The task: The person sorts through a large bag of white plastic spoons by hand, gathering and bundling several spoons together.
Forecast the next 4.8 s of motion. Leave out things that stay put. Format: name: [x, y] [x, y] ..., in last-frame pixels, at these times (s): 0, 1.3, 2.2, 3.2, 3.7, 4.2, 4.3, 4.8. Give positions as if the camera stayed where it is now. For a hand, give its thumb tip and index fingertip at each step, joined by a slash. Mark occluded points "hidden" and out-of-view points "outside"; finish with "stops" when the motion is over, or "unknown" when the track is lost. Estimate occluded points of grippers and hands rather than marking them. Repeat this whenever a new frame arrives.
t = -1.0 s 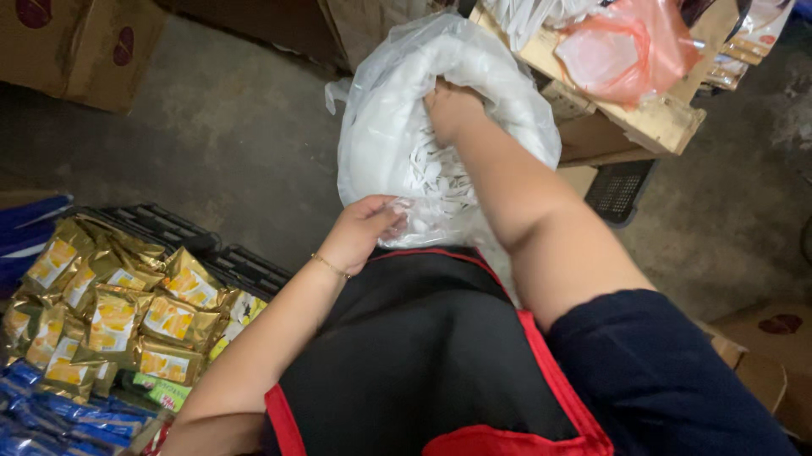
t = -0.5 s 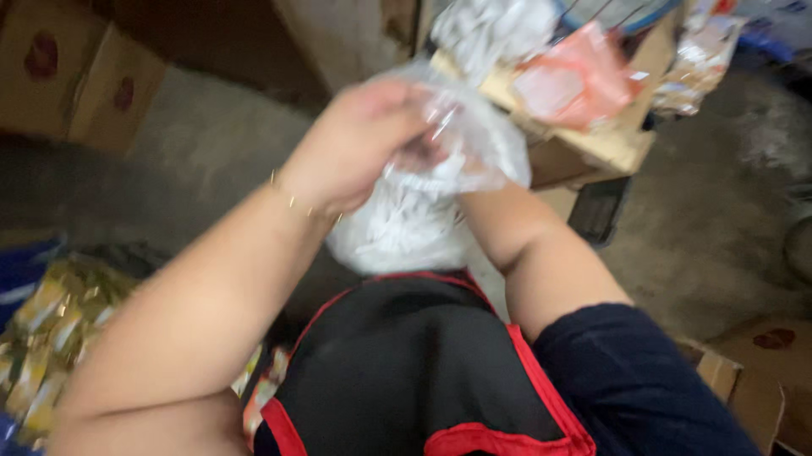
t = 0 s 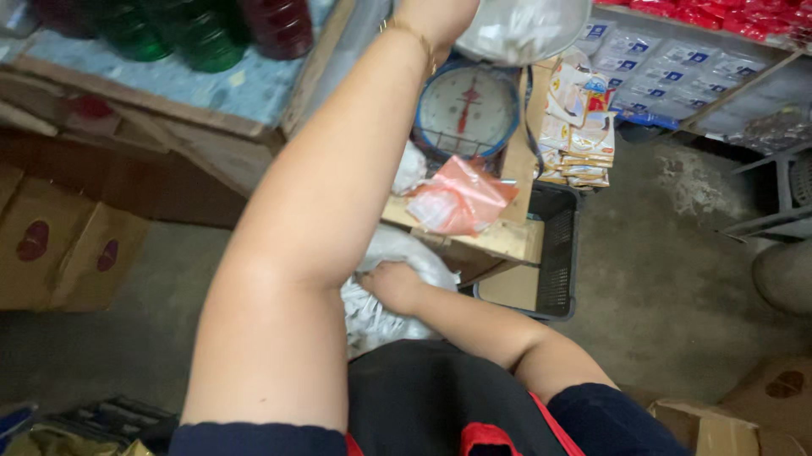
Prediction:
bunch of white plastic spoons: hidden [367, 231] [386, 267] [380, 337] [391, 350] [474, 328] [488, 319] [550, 303]
left hand: outside [395, 243]/[342, 222] [394, 280]/[381, 239] [391, 333]/[409, 298] [421, 364]/[417, 311] [488, 356]/[500, 313] [506, 348]/[513, 306] [570, 335]/[574, 287]
right hand: [374, 289]/[375, 286] [390, 276]/[392, 237] [446, 247]/[440, 240] [368, 316]/[357, 279] [382, 326]/[360, 315] [467, 319]/[448, 300] [486, 300]/[463, 291] [553, 291]/[539, 286]

